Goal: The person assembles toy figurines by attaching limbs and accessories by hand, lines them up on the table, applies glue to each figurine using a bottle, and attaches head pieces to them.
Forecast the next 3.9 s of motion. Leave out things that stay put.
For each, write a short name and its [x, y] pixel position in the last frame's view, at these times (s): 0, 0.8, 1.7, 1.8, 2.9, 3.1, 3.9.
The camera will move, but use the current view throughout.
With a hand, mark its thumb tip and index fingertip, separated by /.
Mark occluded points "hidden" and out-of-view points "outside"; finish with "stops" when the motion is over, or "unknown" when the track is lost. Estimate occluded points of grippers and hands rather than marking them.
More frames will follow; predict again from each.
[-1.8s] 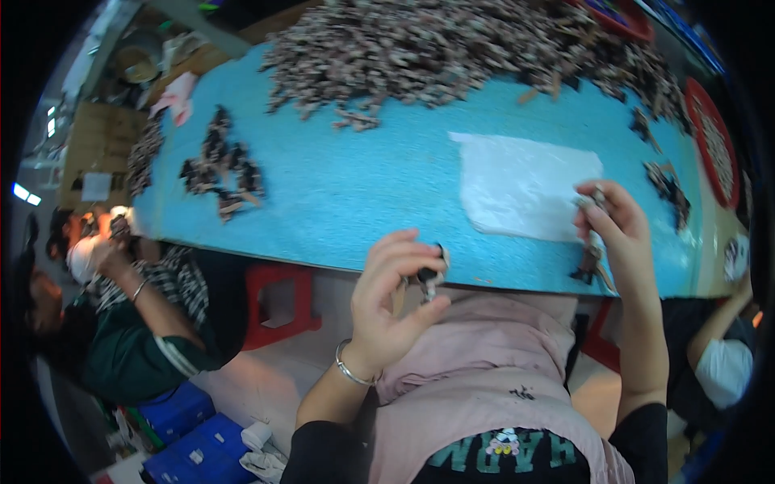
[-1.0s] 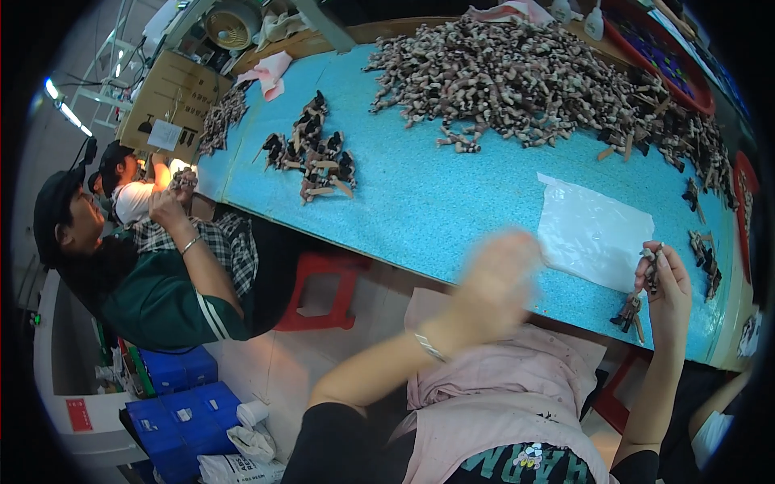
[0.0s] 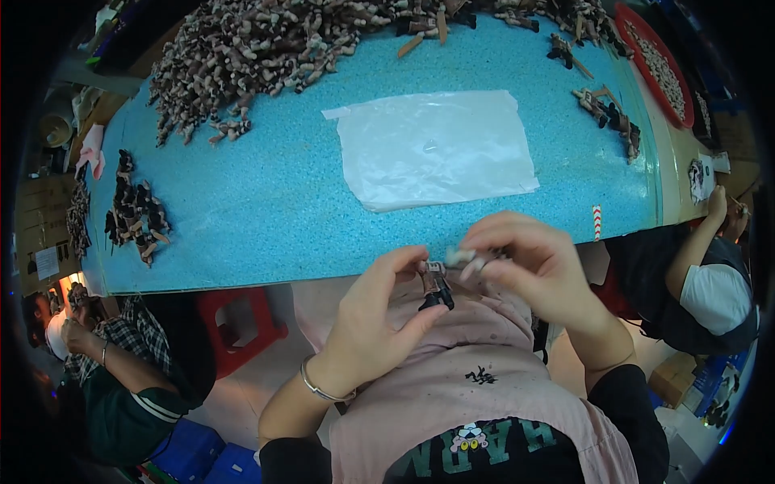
brown toy figurine with sword: [435, 284] [435, 289] [433, 316] [436, 316] [413, 324] [407, 319] [139, 291]
small figurine limb piece: [470, 260] [463, 287] hidden hidden hidden hidden hidden
left hand: [442, 310]/[424, 250] [428, 296]/[425, 263] [418, 302]/[413, 283] [425, 304]/[424, 288] [424, 352]/[426, 300] [426, 352]/[424, 298] [163, 288]/[149, 278]
right hand: [486, 269]/[472, 247] [454, 304]/[445, 283] [452, 304]/[459, 320] [450, 307]/[461, 321] [430, 333]/[422, 280] [426, 323]/[404, 287] [303, 270]/[277, 268]

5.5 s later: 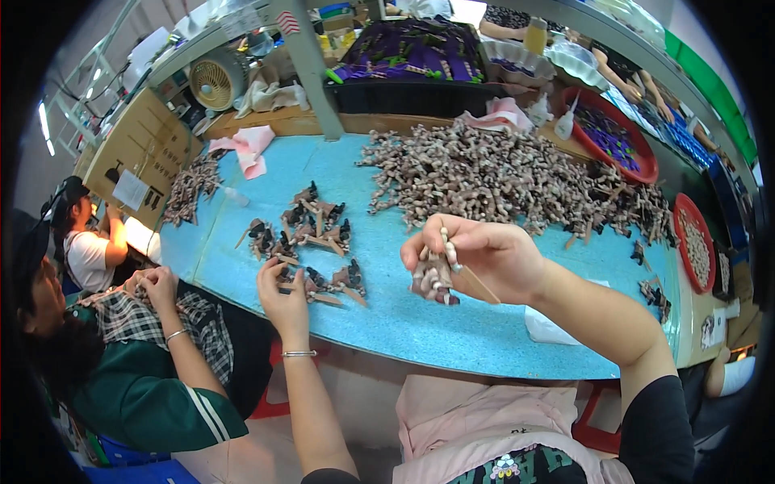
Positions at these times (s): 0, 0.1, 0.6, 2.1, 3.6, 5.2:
brown toy figurine with sword: [308, 284] [307, 282] [303, 281] [326, 286] hidden hidden
brown toy figurine with sword: [434, 273] [444, 299] [450, 319] [416, 361] hidden hidden
pair of brown toy figurines: hidden hidden hidden hidden [656, 305] [539, 353]
left hand: [302, 273]/[286, 268] [300, 272]/[285, 267] [298, 271]/[285, 266] [444, 393]/[420, 344] [638, 306]/[645, 286] [520, 372]/[541, 330]
right hand: [457, 233]/[438, 245] [465, 258]/[445, 271] [470, 282]/[449, 289] [432, 343]/[411, 323] [647, 320]/[663, 306] [559, 367]/[551, 329]

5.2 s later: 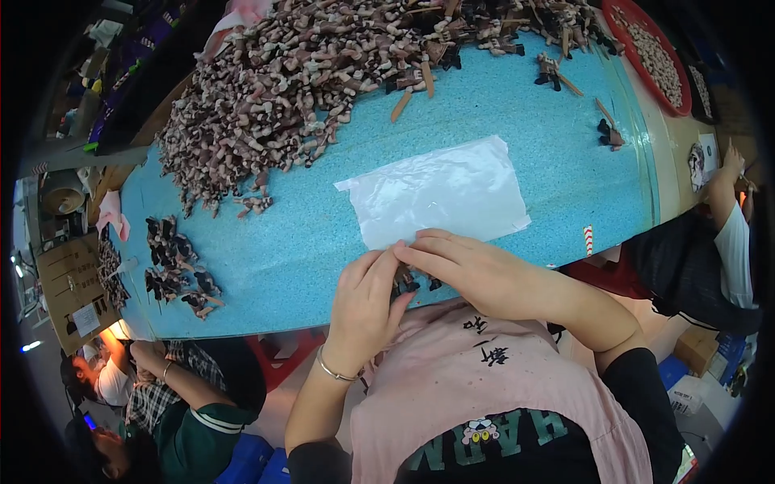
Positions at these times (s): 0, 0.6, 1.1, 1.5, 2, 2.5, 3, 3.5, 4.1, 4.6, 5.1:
pair of brown toy figurines: [409, 278] [449, 269] [445, 267] [450, 268] [486, 266] stops
brown toy figurine with sword: [609, 133] [607, 130] [478, 254] stops
brown toy figurine with sword: hidden hidden hidden hidden hidden hidden [556, 187] [539, 263] [529, 247] hidden hidden
brown toy figurine with sword: [549, 71] [549, 71] [549, 71] [549, 71] [544, 88] [584, 164] [599, 204] [586, 219] [533, 255] [537, 252] [538, 248]
brown toy figurine with sword: hidden hidden hidden hidden hidden [542, 92] [563, 146] [563, 146] [563, 146] [559, 150] [569, 178]
left hand: [406, 297]/[402, 247] [432, 294]/[424, 251] [432, 293]/[431, 253] [430, 297]/[426, 259] [501, 136]/[510, 100] [517, 99]/[521, 87] [525, 192]/[541, 147] [523, 254]/[532, 252] [491, 255]/[503, 233] [524, 281]/[536, 237] [523, 273]/[533, 232]
right hand: [451, 285]/[405, 251] [600, 134]/[616, 121] [485, 283]/[494, 265] [503, 262]/[503, 242] [543, 115]/[535, 85] [580, 186]/[576, 151] [596, 223]/[595, 187] [583, 243]/[578, 200] [535, 279]/[522, 244] [569, 171]/[560, 135] [564, 203]/[557, 157]

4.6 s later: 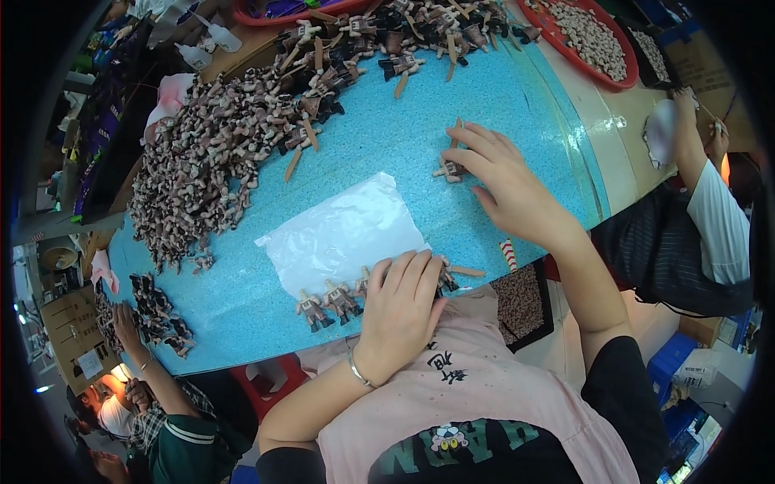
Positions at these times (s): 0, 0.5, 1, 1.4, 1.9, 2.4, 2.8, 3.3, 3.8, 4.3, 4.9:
pair of brown toy figurines: [327, 306] [327, 306] [327, 306] [299, 307] [285, 310] [301, 309] stops
brown toy figurine with sword: [366, 288] [366, 288] [362, 290] [355, 292] [346, 294] [338, 296] stops
brown toy figurine with sword: hidden hidden hidden [376, 294] [369, 290] [362, 287] stops
brown toy figurine with sword: [443, 277] [445, 273] [444, 272] [411, 284] [374, 289] [387, 274] stops
brown toy figurine with sword: [454, 168] [472, 195] [467, 260] [439, 266] [398, 272] [409, 265] stops
white needle-tip glue bottle: [224, 38] [224, 38] [224, 38] [224, 38] [224, 38] [224, 38] [249, 25] [387, 218] [351, 322] [336, 330] [331, 330]
left hand: [443, 305]/[441, 262] [441, 297]/[439, 258] [439, 299]/[434, 257] [393, 317]/[371, 271] [364, 318]/[346, 280] [274, 332]/[259, 319] [281, 336]/[279, 327] [270, 340]/[271, 330] [269, 343]/[269, 334] stops
right hand: [477, 185]/[453, 153] [479, 219]/[454, 176] [473, 294]/[452, 244] [443, 307]/[413, 259] [400, 312]/[379, 267] [272, 65]/[266, 36] [246, 40]/[256, 20] [376, 234]/[382, 215] [358, 310]/[373, 287] [339, 324]/[342, 313] [333, 328]/[334, 316]

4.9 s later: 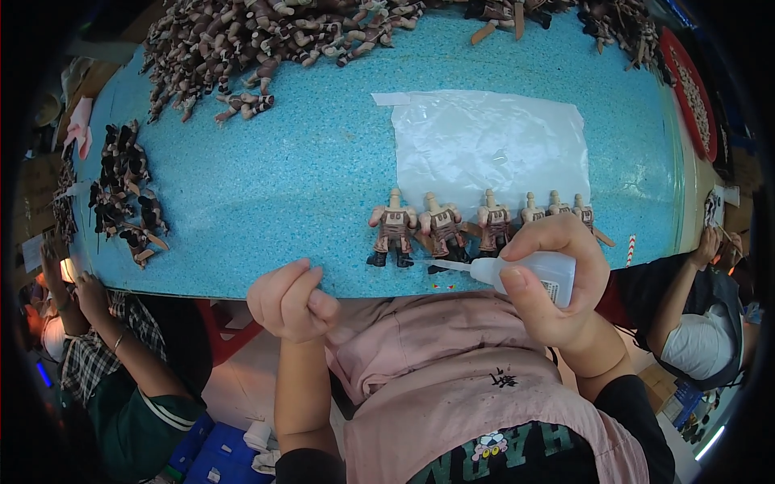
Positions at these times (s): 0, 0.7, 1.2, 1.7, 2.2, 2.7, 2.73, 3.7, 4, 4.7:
white needle-tip glue bottle: [533, 276] [556, 280] [597, 271] [590, 271] [624, 273] [616, 275] [616, 276] [640, 280] [636, 279] [661, 279]
left hand: [311, 284]/[313, 267] [309, 285]/[314, 269] [303, 285]/[307, 270] [304, 286]/[306, 270] [302, 287]/[301, 269] [298, 286]/[296, 268] [297, 287]/[296, 269] [289, 282]/[289, 267] [288, 282]/[287, 265] [279, 283]/[279, 264]
right hand: [495, 274]/[509, 255] [511, 279]/[527, 258] [562, 266]/[576, 252] [551, 270]/[564, 254] [592, 271]/[604, 254] [583, 268]/[596, 259] [582, 269]/[596, 260] [613, 270]/[621, 262] [607, 270]/[616, 263] [639, 269]/[644, 262]

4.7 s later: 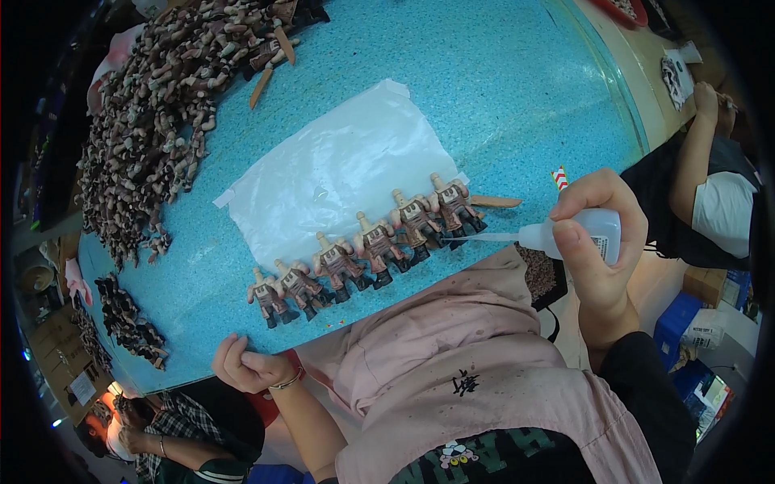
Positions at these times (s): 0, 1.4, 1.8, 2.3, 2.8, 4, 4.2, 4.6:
white needle-tip glue bottle: [581, 236] [612, 226] [599, 232] [612, 212] outside outside stops
left hand: [242, 352]/[238, 338] [239, 349]/[236, 337] [239, 352]/[235, 338] [241, 350]/[238, 339] [272, 343]/[273, 336] [272, 337]/[274, 327] [267, 338]/[269, 327] [266, 338]/[267, 330]
right hand: [550, 228]/[559, 215] [584, 213]/[592, 205] [569, 221]/[578, 214] [589, 195]/[592, 186] outside [275, 24]/[238, 30] [280, 41]/[242, 37] outside

